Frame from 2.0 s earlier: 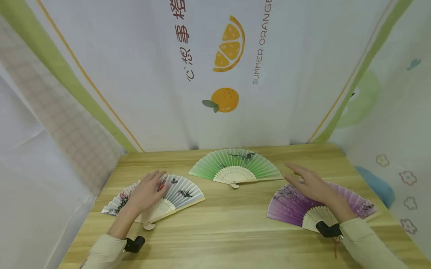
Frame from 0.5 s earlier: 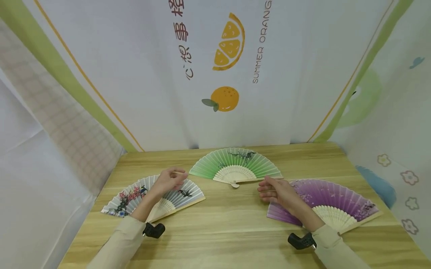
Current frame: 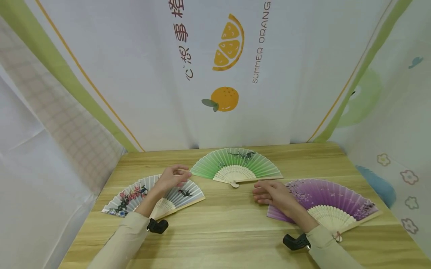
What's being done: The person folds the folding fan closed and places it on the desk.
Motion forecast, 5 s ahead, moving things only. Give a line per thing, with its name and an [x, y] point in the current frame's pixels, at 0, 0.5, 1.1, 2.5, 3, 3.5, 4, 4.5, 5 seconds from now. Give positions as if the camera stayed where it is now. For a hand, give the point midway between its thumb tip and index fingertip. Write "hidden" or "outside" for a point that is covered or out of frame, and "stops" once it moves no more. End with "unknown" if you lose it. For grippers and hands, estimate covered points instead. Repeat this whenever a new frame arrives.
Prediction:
right hand: [254, 185] [250, 189] [248, 190] [242, 188] [239, 187] [238, 186] stops

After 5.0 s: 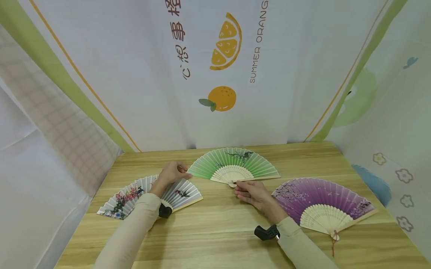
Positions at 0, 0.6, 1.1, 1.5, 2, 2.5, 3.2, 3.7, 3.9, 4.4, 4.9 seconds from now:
left hand: [185, 174] [185, 174] [185, 174] [185, 174] [184, 174] [181, 171] [182, 171] [182, 171] [182, 170] [183, 167] [184, 164]
right hand: [233, 184] [235, 185] [236, 183] [237, 182] [239, 180] [237, 180] [241, 182] stops

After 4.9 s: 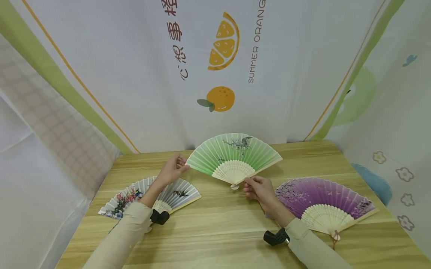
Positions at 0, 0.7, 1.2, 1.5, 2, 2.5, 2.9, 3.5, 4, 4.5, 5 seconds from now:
green folding fan: [234, 158] [233, 159] [232, 160] [232, 160] [232, 160] [232, 161] [232, 162] [229, 165] stops
left hand: [183, 165] [184, 164] [184, 163] [185, 163] [186, 162] [187, 160] [188, 158] [190, 156] [194, 153] [196, 152] [199, 151]
right hand: [242, 181] [240, 182] [239, 182] [239, 183] [239, 183] [238, 184] [238, 185] [235, 186] [233, 186] stops

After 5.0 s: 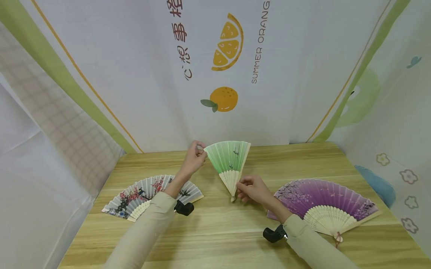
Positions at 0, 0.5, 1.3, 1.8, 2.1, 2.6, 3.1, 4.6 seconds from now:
left hand: [202, 151] [205, 151] [207, 148] [210, 148] [209, 147] [211, 147] [213, 152] [222, 165]

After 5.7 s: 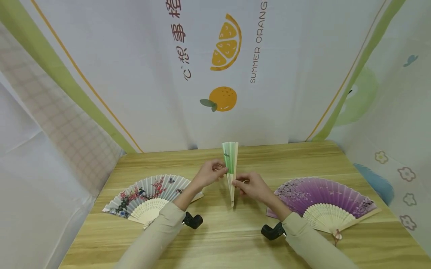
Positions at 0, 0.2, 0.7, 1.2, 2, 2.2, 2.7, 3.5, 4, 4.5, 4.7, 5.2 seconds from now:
left hand: [224, 170] [224, 169] [225, 172] [227, 173] [227, 176] [225, 177] [225, 180] [223, 181] [221, 183] [228, 185] [232, 185] [241, 184]
right hand: [229, 184] [229, 182] [229, 183] [231, 180] [230, 180] [232, 179] [231, 182] [229, 182] [233, 179] [247, 167] [256, 165] [270, 169]

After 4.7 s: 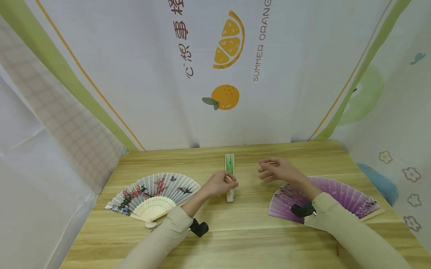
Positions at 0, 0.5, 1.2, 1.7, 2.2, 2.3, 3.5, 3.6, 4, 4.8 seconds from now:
left hand: [233, 184] [243, 183] [260, 200] [263, 212] [263, 214] stops
right hand: [258, 164] [273, 168] [297, 179] [312, 186] [317, 190] [318, 191] [330, 200] [333, 201] [340, 204] [348, 212]

